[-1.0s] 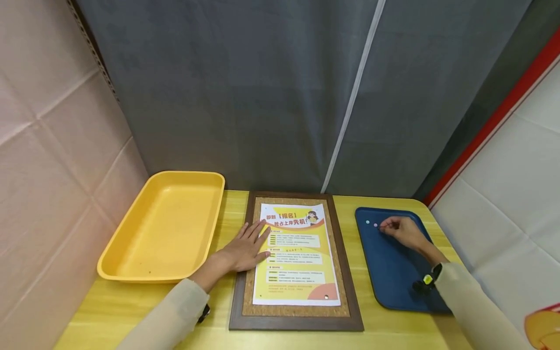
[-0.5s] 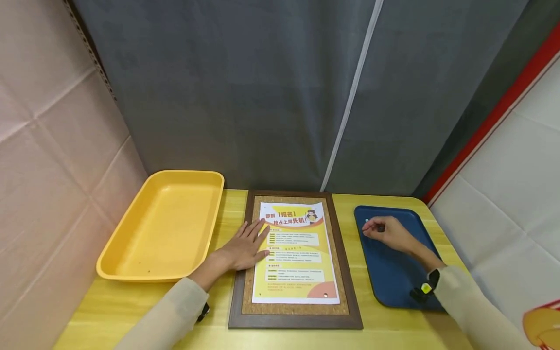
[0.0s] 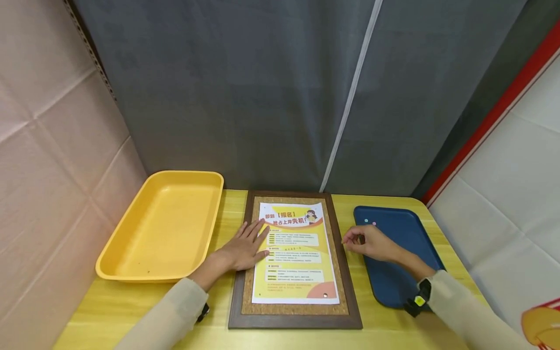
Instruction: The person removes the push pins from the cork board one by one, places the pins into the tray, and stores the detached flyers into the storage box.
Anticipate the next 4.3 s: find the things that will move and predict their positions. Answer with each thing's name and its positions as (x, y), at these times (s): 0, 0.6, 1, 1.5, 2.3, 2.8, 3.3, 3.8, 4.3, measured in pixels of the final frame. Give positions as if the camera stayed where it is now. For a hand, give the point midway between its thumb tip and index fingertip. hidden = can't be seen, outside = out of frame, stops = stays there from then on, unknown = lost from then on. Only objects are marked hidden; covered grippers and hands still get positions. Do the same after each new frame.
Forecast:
right hand: (345, 248) (331, 277) (327, 292) (327, 297) stops

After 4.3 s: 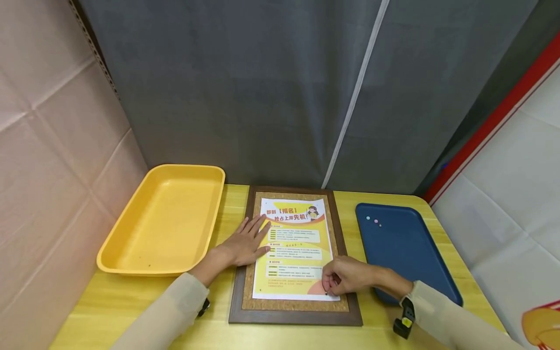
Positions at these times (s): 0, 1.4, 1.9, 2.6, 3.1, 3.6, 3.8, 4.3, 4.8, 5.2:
small metallic push pin: (326, 292) (328, 287) (339, 266) (357, 236) (375, 231) (386, 233) stops
right hand: (328, 296) (332, 288) (340, 267) (361, 239) (378, 231) (388, 232) (389, 233) (388, 234) (389, 230) (381, 226)

